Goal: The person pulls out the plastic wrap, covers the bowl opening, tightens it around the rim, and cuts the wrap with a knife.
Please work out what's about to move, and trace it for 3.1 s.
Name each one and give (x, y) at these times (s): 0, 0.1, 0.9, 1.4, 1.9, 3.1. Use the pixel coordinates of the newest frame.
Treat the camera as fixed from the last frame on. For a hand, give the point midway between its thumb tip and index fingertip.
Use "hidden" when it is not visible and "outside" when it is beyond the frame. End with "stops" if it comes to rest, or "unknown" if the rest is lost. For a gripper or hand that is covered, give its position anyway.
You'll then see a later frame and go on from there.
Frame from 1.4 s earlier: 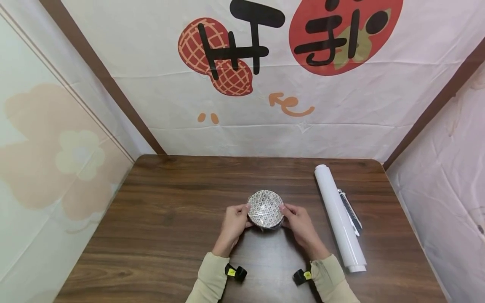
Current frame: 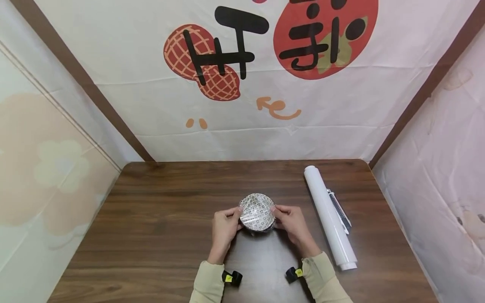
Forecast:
left hand: (233, 208) (232, 208) (230, 208) (230, 212) (230, 211) (220, 201)
right hand: (261, 207) (260, 208) (260, 208) (259, 207) (259, 207) (269, 195)

